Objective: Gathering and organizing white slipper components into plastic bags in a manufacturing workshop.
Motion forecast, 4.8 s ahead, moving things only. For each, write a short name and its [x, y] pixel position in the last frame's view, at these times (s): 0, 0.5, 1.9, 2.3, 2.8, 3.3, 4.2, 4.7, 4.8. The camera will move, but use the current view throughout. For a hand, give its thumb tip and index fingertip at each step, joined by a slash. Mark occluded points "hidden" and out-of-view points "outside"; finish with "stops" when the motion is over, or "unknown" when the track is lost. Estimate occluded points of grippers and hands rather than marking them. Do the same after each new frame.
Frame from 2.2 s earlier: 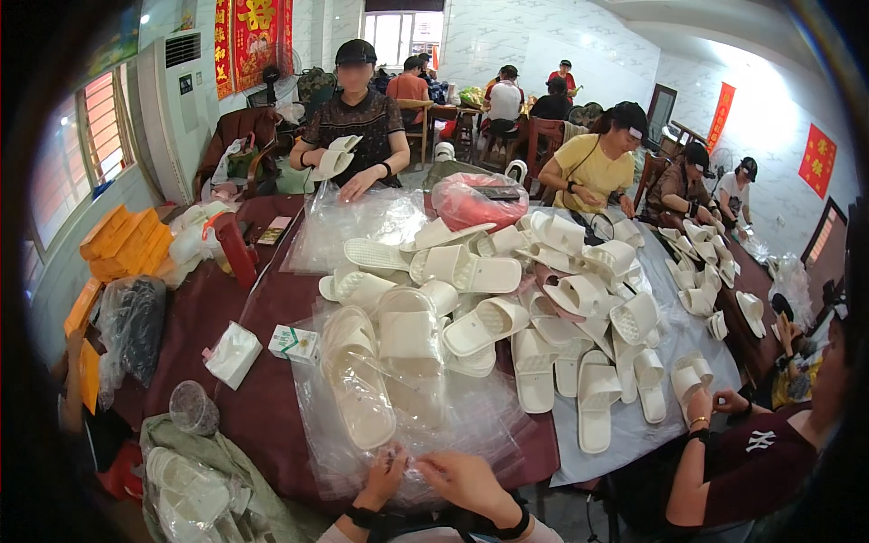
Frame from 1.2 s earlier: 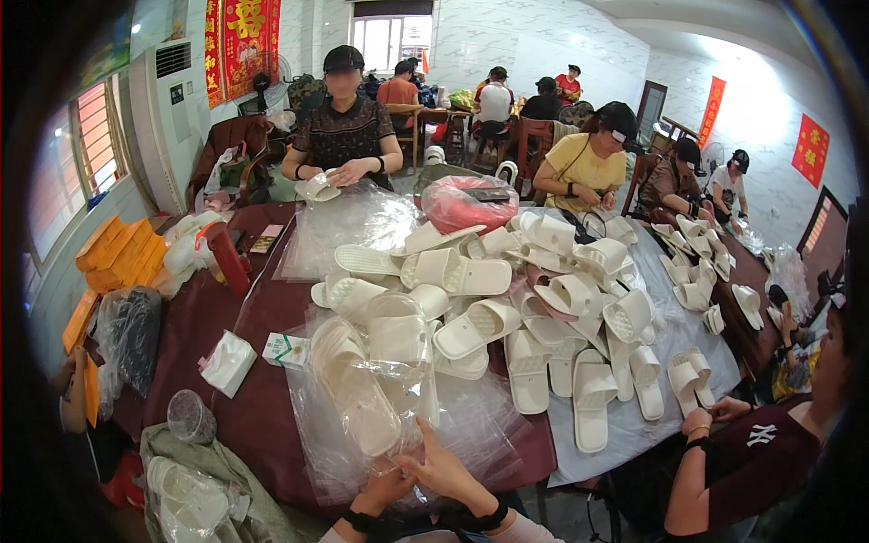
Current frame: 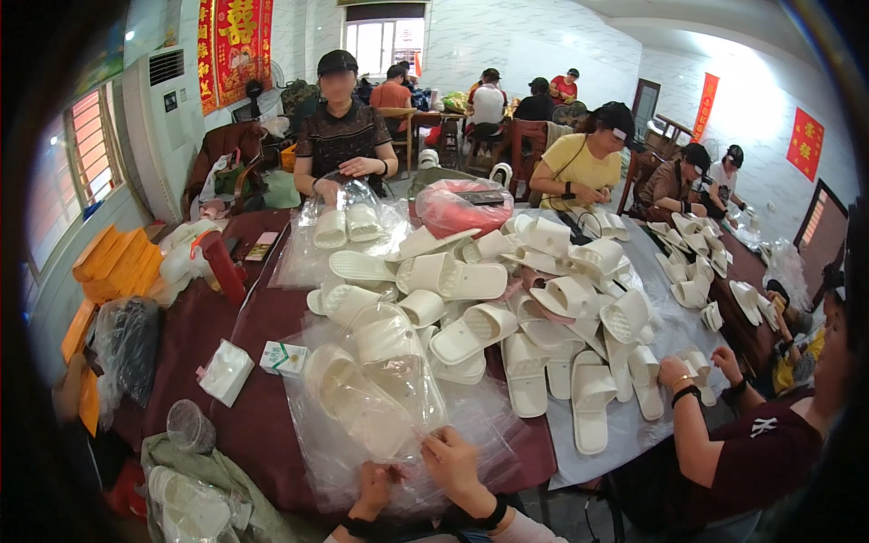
pair of white slippers in clear plastic bag: [376, 384] [374, 385] [359, 381] [336, 371] [283, 373] [178, 506] [181, 542] [167, 517] [163, 524]
left hand: [384, 465]/[402, 467] [380, 461]/[396, 453] [398, 457]/[397, 444] [395, 454]/[398, 446] [386, 455]/[385, 431] [230, 459]/[235, 436] [184, 517]/[185, 483] [147, 519]/[155, 511] [153, 528]/[170, 530]
right hand: [426, 448]/[421, 435] [412, 470]/[403, 456] [438, 456]/[441, 440] [433, 457]/[433, 432] [442, 449]/[446, 427] [438, 443]/[440, 422] stops

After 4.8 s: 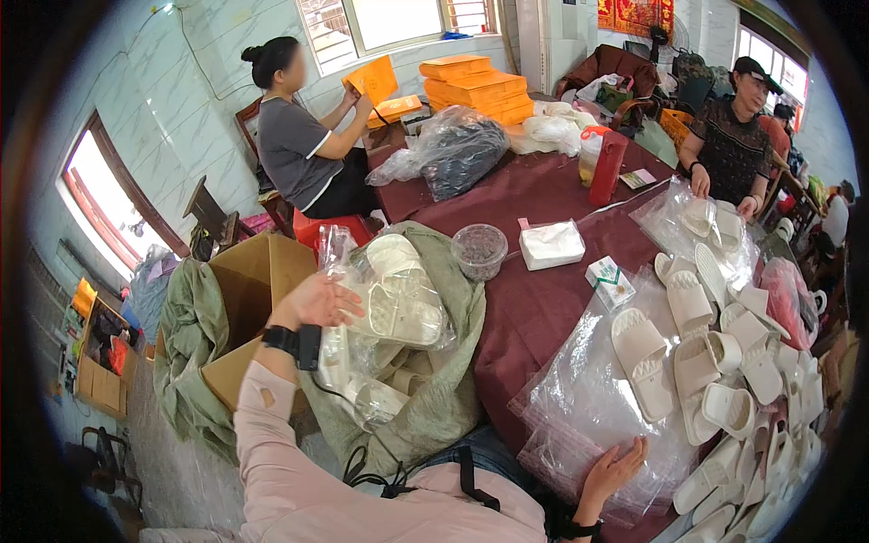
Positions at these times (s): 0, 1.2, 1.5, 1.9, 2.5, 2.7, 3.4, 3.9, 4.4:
green woven sack: [399, 349] [405, 345] [394, 348] [395, 347] [375, 348] [372, 351] [376, 349] [381, 347] [564, 379]
left hand: [334, 275]/[352, 290] [287, 357]/[286, 369] [315, 375]/[317, 377] [299, 389]/[285, 379] [260, 357]/[254, 353] [261, 355]/[258, 354] [284, 399]/[278, 395] [284, 369]/[281, 370] [416, 437]/[423, 418]

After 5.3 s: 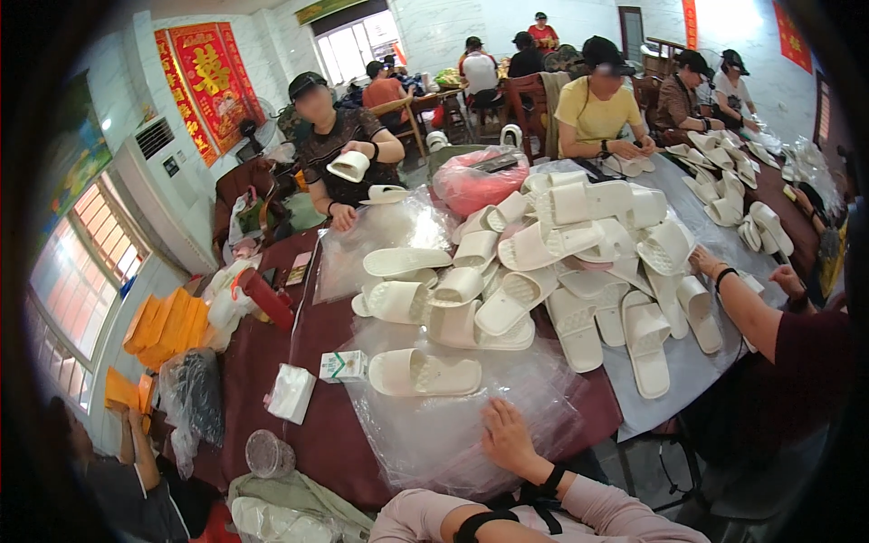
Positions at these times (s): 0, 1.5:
left hand: outside [484, 435]/[485, 418]
right hand: [487, 431]/[487, 410] [511, 406]/[507, 380]

